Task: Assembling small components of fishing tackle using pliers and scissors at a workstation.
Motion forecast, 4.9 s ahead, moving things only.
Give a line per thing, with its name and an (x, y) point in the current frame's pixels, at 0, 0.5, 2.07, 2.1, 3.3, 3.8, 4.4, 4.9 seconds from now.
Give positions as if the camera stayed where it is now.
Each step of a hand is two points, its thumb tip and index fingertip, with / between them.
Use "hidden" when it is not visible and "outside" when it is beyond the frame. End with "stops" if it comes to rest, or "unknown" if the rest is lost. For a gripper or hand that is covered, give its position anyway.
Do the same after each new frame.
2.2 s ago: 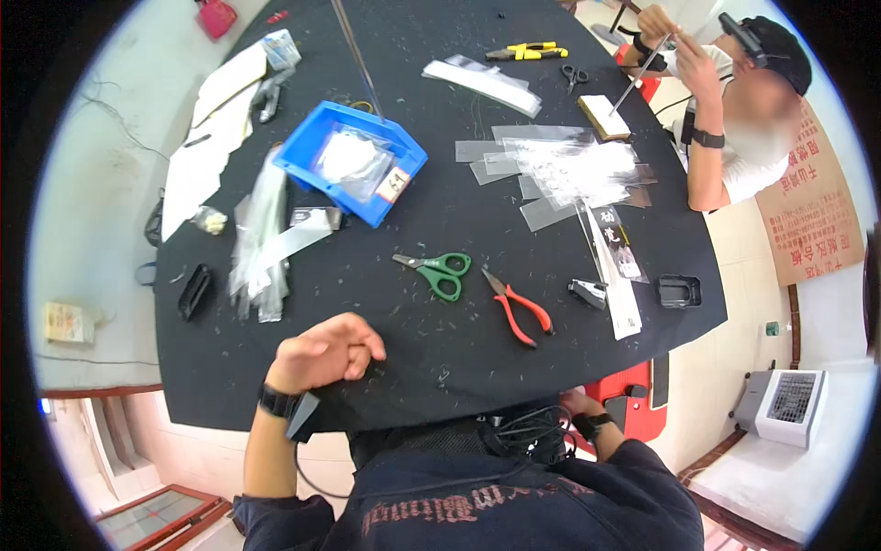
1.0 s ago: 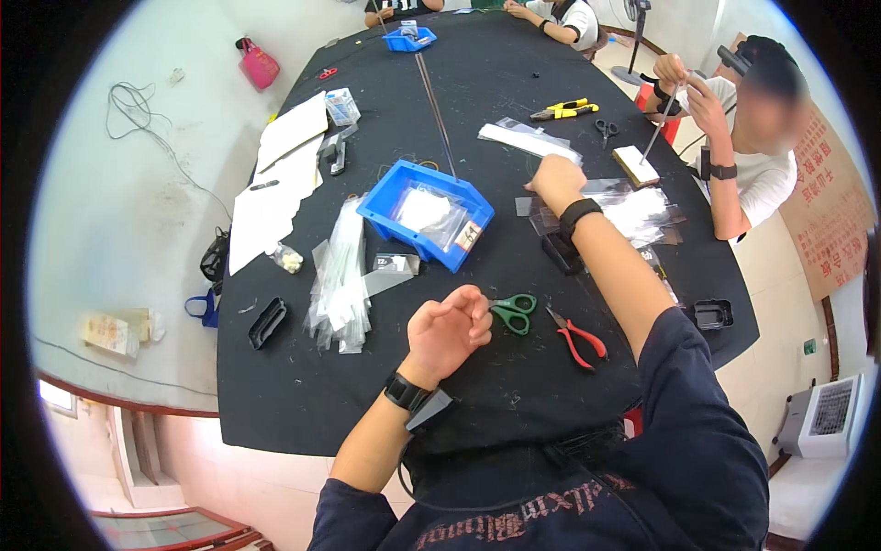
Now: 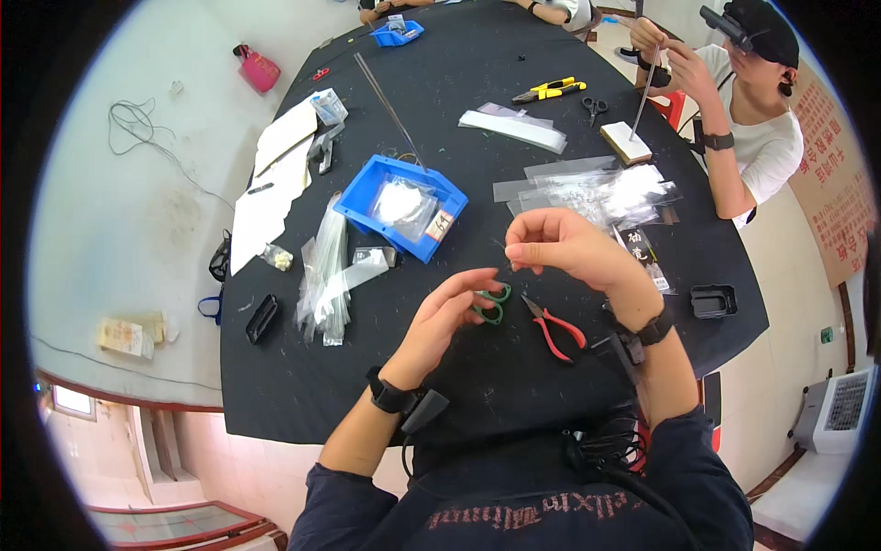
thin fishing line rig with small fittings: (505, 249) (495, 293) (487, 291) (487, 292) (487, 300) (483, 302) (483, 299) (477, 294)
left hand: (467, 294)/(488, 278) (487, 298)/(496, 289) (481, 303)/(479, 284) (481, 304)/(478, 284) (480, 309)/(475, 298) (480, 311)/(464, 301) (480, 307)/(465, 297) (469, 301)/(457, 298)
right hand: (511, 249)/(513, 254) (492, 281)/(494, 284) (491, 277)/(492, 270) (491, 277)/(491, 270) (489, 283)/(476, 280) (487, 283)/(477, 283) (491, 299)/(492, 291) (483, 292)/(486, 289)

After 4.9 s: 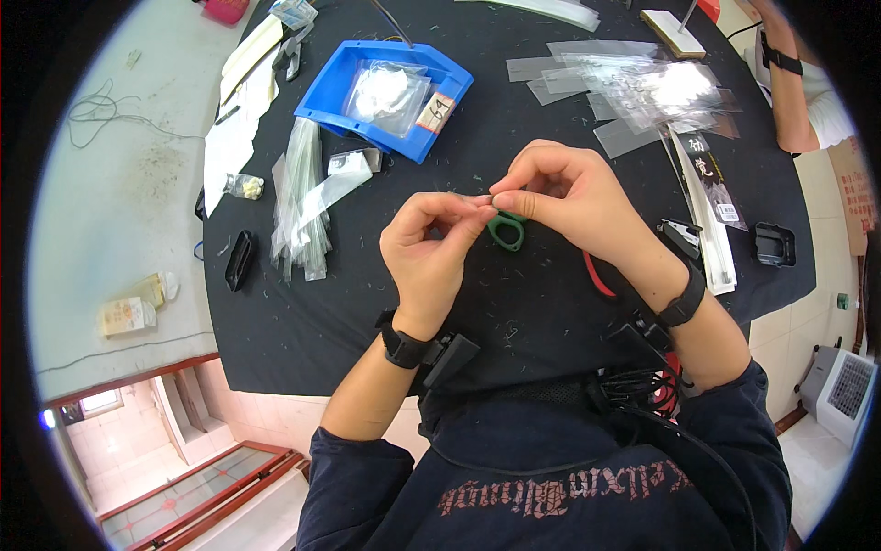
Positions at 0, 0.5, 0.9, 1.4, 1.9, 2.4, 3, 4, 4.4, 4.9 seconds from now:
thin fishing line rig with small fittings: (493, 204) (493, 193) (495, 207) (498, 212) (502, 211) (497, 211) (503, 213) (510, 212) (553, 146) (513, 176)
left hand: (482, 214)/(465, 210) (400, 193)/(414, 189) (456, 201)/(458, 188) (494, 219)/(503, 220) (494, 217)/(497, 221) (493, 218)/(495, 223) (471, 204)/(491, 209) (480, 230)/(473, 170) (359, 294)/(340, 251) (455, 198)/(440, 134)
right hand: (502, 203)/(504, 198) (512, 194)/(514, 189) (514, 209)/(516, 197) (511, 217)/(513, 204) (511, 213)/(508, 197) (509, 218)/(510, 202) (513, 213)/(516, 202) (524, 208)/(523, 202) (570, 122)/(575, 125) (532, 171)/(536, 168)

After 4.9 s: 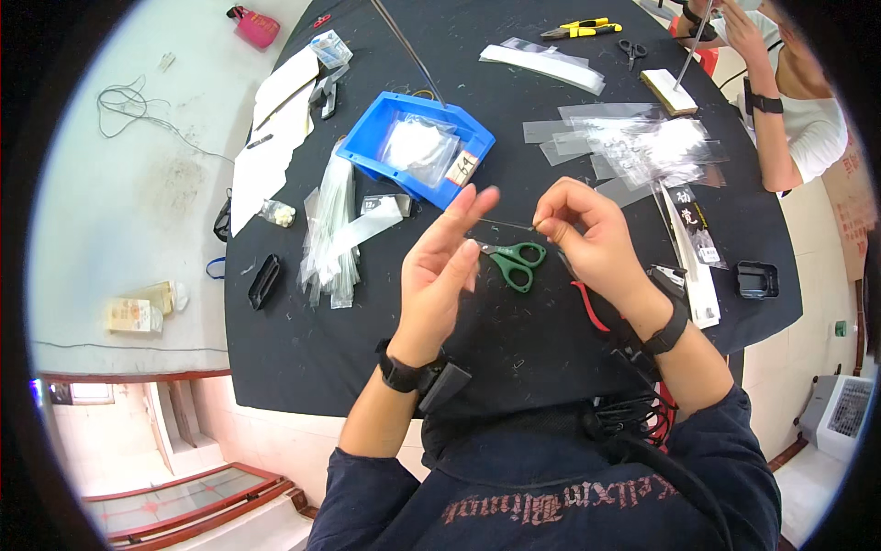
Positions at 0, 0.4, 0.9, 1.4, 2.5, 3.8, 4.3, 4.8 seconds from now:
thin fishing line rig with small fittings: (526, 227) (515, 250) (512, 252) (513, 252) (517, 261) (521, 265) hidden hidden
left hand: (478, 244)/(468, 189) (506, 259)/(501, 243) (502, 259)/(503, 254) (502, 260)/(506, 257) (508, 263)/(513, 271) (517, 270)/(528, 281) (541, 279)/(548, 282) (730, 317)/(722, 312)
right hand: (542, 224)/(545, 221) (526, 247)/(532, 245) (517, 250)/(524, 251) (527, 249)/(525, 240) (529, 259)/(524, 243) (531, 257)/(534, 254) (578, 199)/(566, 193) unknown

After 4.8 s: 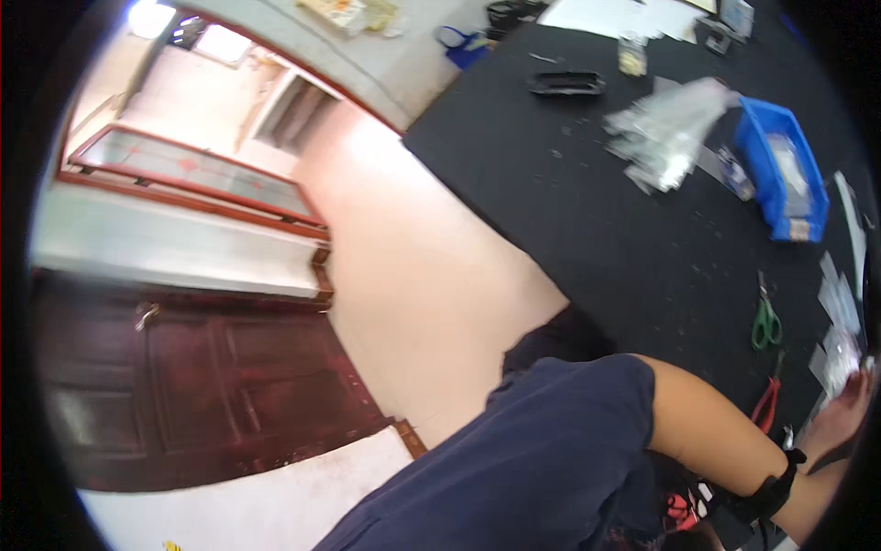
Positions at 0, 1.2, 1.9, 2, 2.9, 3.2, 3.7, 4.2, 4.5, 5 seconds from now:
red-handled pliers: (772, 390) (771, 373) (827, 342) (809, 330) (846, 340) (848, 335) (851, 339) (820, 331) (801, 333) (796, 331)
thin fishing line rig with small fittings: hidden (776, 285) (776, 285) (777, 287) (777, 286) (772, 286) (790, 297) (777, 297) stops
left hand: (804, 511)/(800, 504) (770, 288)/(772, 292) (770, 286)/(774, 285) (771, 287)/(775, 286) (770, 286)/(774, 287) (767, 290)/(769, 290) (782, 301)/(785, 303) (773, 299)/(775, 300) stops

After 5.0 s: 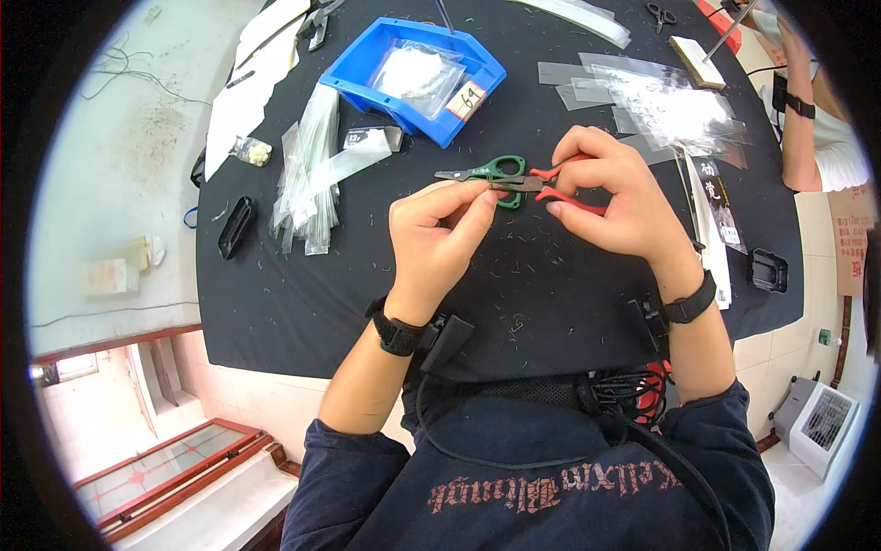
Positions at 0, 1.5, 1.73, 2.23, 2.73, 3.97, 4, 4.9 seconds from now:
red-handled pliers: (541, 185) (551, 212) (552, 213) (550, 208) (601, 129) (539, 174) (539, 174) (532, 186)
thin fishing line rig with small fittings: (491, 187) (504, 200) (504, 201) (501, 197) (504, 197) (519, 218) stops
left hand: (489, 195)/(494, 184) (497, 211)/(505, 209) (498, 210)/(508, 206) (496, 207)/(508, 204) (495, 200)/(508, 208) (505, 218)/(519, 238) (505, 218)/(519, 238) (511, 223)/(520, 239)
right hand: (567, 209)/(576, 196) (573, 206)/(581, 247) (572, 207)/(583, 248) (567, 207)/(593, 238) (600, 159)/(617, 174) (537, 222)/(534, 206) (538, 223)/(534, 207) (542, 225)/(542, 203)

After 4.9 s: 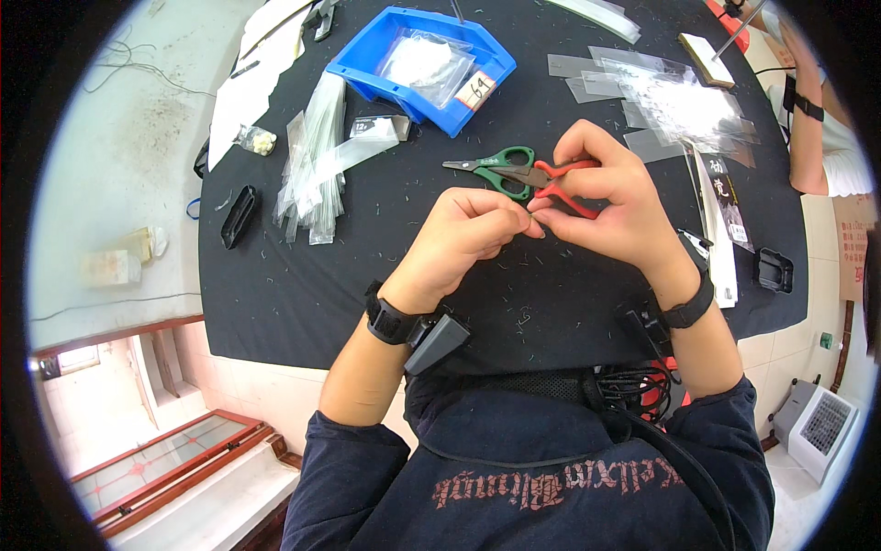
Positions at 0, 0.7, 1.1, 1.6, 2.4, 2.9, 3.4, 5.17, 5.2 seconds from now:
red-handled pliers: (542, 178) (571, 143) (550, 171) (544, 175) (544, 180) (550, 195) (561, 218) (552, 199) (552, 199)
thin fishing line rig with small fittings: (531, 215) (497, 180) (483, 170) (488, 172) (491, 175) (499, 182) (514, 195) (522, 197) (525, 197)
left hand: (520, 215)/(529, 231) (491, 189)/(499, 184) (479, 180)/(492, 176) (482, 181)/(494, 179) (486, 185)/(498, 180) (494, 190)/(505, 185) (503, 201)/(512, 198) (508, 198)/(522, 219) (509, 200)/(523, 222)
right hand: (552, 217)/(552, 194) (579, 172)/(590, 171) (564, 195)/(577, 190) (558, 200)/(567, 195) (558, 207)/(565, 202) (562, 211)/(582, 219) (579, 214)/(621, 253) (557, 210)/(565, 190) (555, 212)/(559, 187)

